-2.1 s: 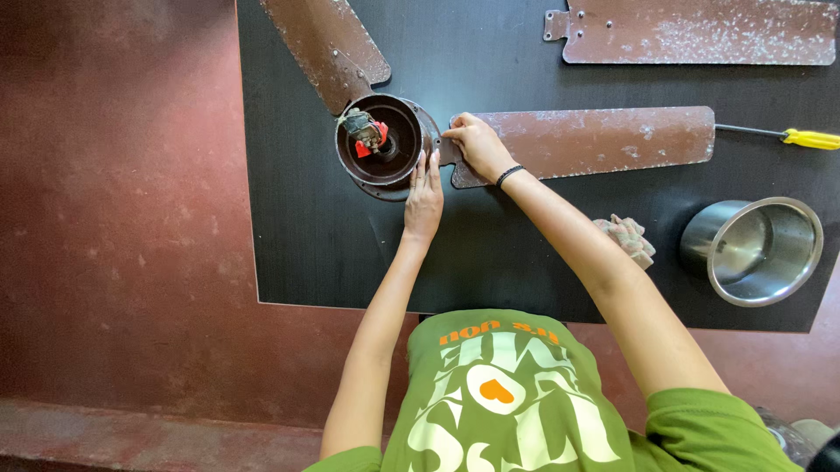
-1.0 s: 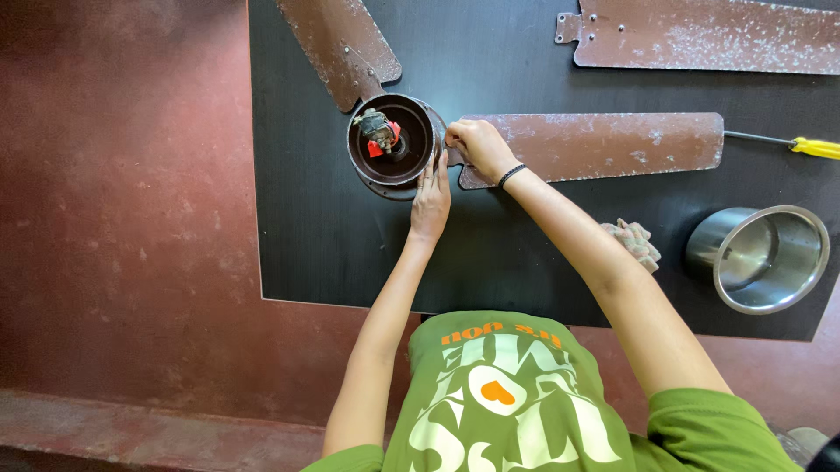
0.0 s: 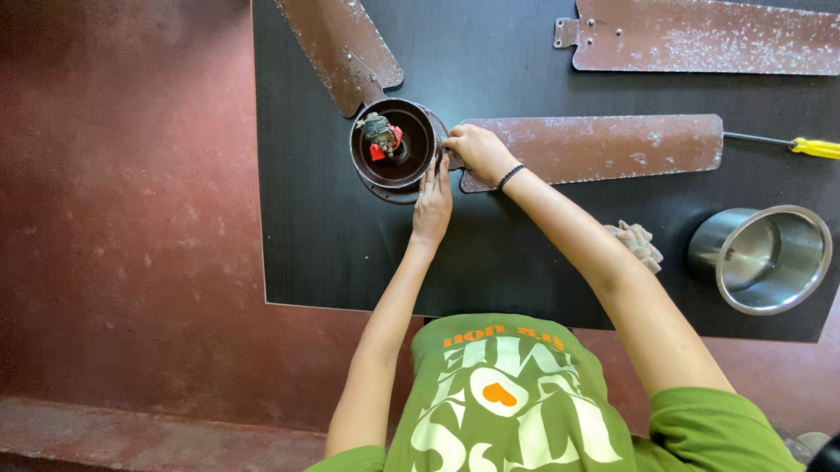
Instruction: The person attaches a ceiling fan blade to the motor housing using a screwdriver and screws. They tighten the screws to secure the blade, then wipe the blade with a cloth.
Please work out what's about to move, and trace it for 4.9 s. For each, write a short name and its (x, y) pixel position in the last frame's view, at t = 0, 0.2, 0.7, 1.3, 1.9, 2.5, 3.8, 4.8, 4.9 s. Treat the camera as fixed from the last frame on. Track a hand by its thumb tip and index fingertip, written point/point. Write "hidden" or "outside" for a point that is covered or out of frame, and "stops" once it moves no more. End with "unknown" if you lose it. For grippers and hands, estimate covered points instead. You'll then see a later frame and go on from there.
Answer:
small metal screw: hidden hidden hidden (582, 225) (571, 219) (460, 177) (446, 160) stops
right hand: (462, 159)/(444, 147) (458, 156)/(447, 147) (460, 160)/(452, 145) (557, 160)/(558, 153) (571, 220)/(571, 214) (464, 172)/(462, 165) (452, 159)/(452, 152) stops

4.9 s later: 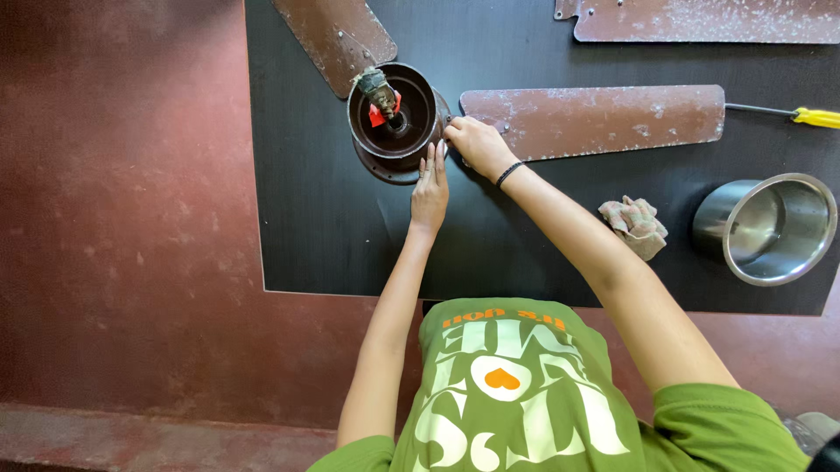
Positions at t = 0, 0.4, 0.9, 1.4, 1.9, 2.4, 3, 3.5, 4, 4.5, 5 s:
yellow-handled screwdriver: (797, 114) (797, 114) (797, 114) (797, 114) (797, 114) (797, 114) (797, 114) (797, 114) (797, 114) (753, 114) (780, 107)
left hand: (437, 172)/(435, 143) (437, 173)/(435, 144) (438, 173)/(435, 145) (438, 173)/(435, 143) (437, 172)/(435, 143) (438, 173)/(436, 143) (438, 171)/(431, 139) (510, 170)/(513, 137) (684, 142)/(702, 110) (690, 142)/(696, 117) (679, 144)/(683, 119)
right hand: (450, 142)/(450, 138) (453, 143)/(452, 138) (450, 148)/(449, 137) (462, 149)/(448, 139) (450, 142)/(455, 136) (449, 142)/(451, 137) (485, 134)/(485, 124) (571, 135)/(568, 125) (741, 115)/(742, 106) (737, 120)/(729, 111) (776, 105)/(765, 102)

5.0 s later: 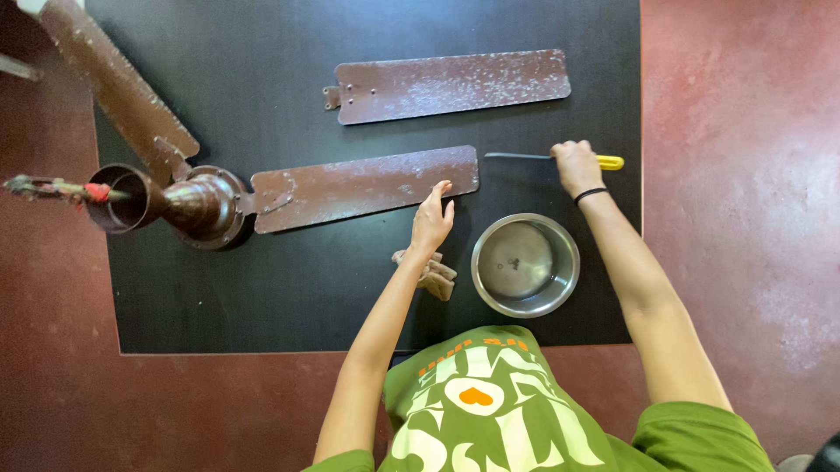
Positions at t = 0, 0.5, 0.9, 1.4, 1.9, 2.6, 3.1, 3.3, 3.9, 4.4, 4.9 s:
yellow-handled screwdriver: (559, 159) (407, 176) (343, 233) (340, 239) (329, 242) (316, 235) stops
brown ceiling fan motor housing: (194, 206) (194, 206) (194, 206) (194, 206) (225, 195) (216, 194) (217, 192) (215, 193) (222, 195) stops
brown fan blade with chipped paint: (366, 186) (366, 186) (366, 186) (366, 186) (366, 186) (347, 171) (360, 169) (361, 170) (369, 175) stops
left hand: (450, 202)/(446, 181) (387, 216)/(383, 200) (303, 238)/(304, 234) (220, 227)/(194, 220) (242, 197)/(216, 185) (235, 198)/(197, 187) (234, 198)/(189, 189) (231, 199)/(184, 189) (232, 200)/(188, 190) stops
right hand: (561, 157)/(554, 155) (423, 186)/(419, 175) (348, 231)/(342, 227) (348, 240)/(343, 234) (326, 241)/(331, 234) (261, 193)/(258, 178) (265, 200)/(263, 179) (264, 200)/(262, 179) (263, 189)/(262, 184) stops

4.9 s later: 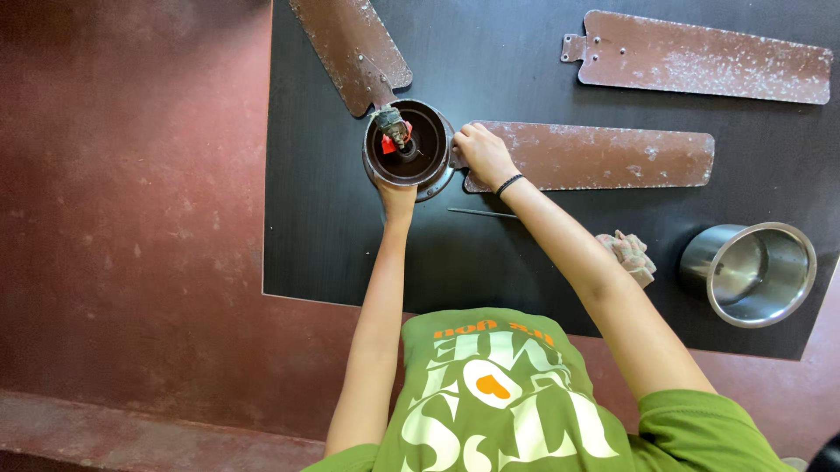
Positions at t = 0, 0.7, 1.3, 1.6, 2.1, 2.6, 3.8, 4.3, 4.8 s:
yellow-handled screwdriver: (513, 215) (526, 211) (544, 181) (504, 159) (479, 143) (478, 144) (506, 113) hidden hidden
brown ceiling fan motor housing: (409, 149) (408, 144) (408, 146) (408, 147) (406, 146) (407, 145) (411, 179) stops
left hand: (416, 154)/(380, 134) (417, 151)/(385, 131) (412, 146)/(383, 127) (411, 149)/(383, 129) (413, 152)/(398, 139) (411, 151)/(400, 139) (506, 132)/(498, 100) (491, 127)/(499, 107) (491, 135)/(499, 121)
right hand: (456, 151)/(459, 144) (546, 224)/(542, 204) (537, 185)/(544, 165) (496, 156)/(514, 133) (474, 144)/(490, 121) (473, 148)/(483, 123) (500, 119)/(506, 96) (494, 144)/(497, 110) (490, 149)/(489, 124)

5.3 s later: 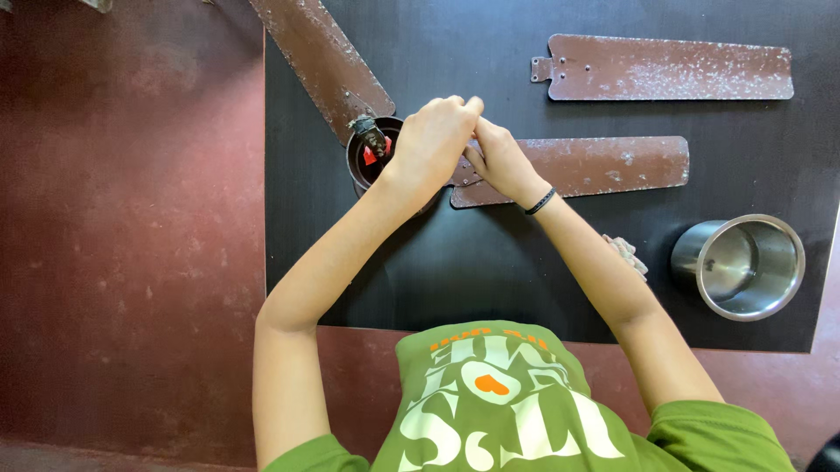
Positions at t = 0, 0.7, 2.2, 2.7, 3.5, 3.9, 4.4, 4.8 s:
left hand: (466, 133)/(464, 121) (458, 137)/(466, 125) (460, 137)/(461, 131) (458, 137)/(459, 128) (463, 137)/(461, 126) (456, 139)/(458, 128) (462, 142)/(457, 127) (456, 117)/(450, 103)

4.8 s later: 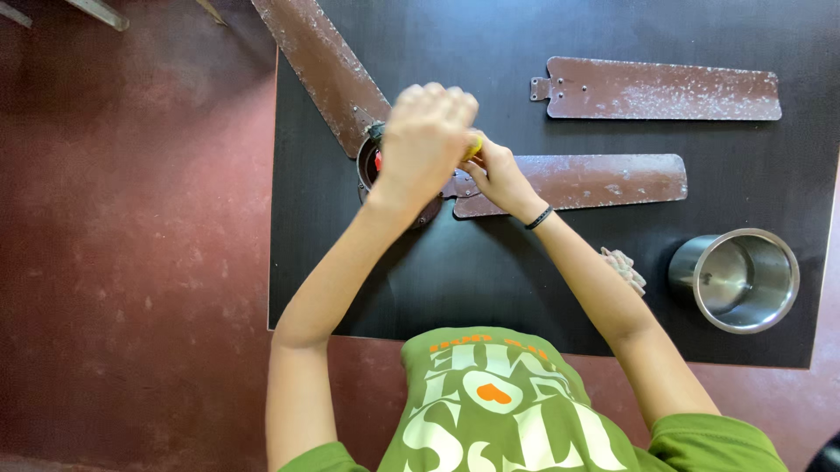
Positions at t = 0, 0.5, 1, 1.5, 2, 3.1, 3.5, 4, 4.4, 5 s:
yellow-handled screwdriver: (469, 149) (464, 154) (463, 156) (462, 156) (463, 157) (456, 158) (454, 164) (464, 159) (463, 160) (477, 175)
brown ceiling fan motor housing: (398, 181) (405, 184) (405, 184) (399, 182) (394, 179) (391, 170) (397, 167) (392, 170) (396, 174) (410, 193)
brown fan blade with chipped paint: (571, 182) (571, 182) (571, 182) (571, 182) (571, 182) (571, 182) (571, 182) (564, 191) (566, 199) (578, 202)
left hand: (463, 129)/(458, 115) (414, 116)/(412, 104) (406, 120)/(410, 98) (421, 101)/(409, 109) (415, 107)/(407, 107) (423, 98)/(413, 111) (429, 103)/(418, 115) (424, 103)/(415, 110) (426, 104)/(419, 108) (433, 93)/(415, 103)
right hand: (465, 162)/(461, 145) (466, 161)/(461, 144) (465, 163)/(459, 148) (453, 160)/(464, 144) (471, 151)/(466, 122) (458, 168)/(459, 148) (446, 171)/(444, 158) (450, 163)/(458, 149) (450, 164)/(460, 150) (468, 174)/(473, 160)

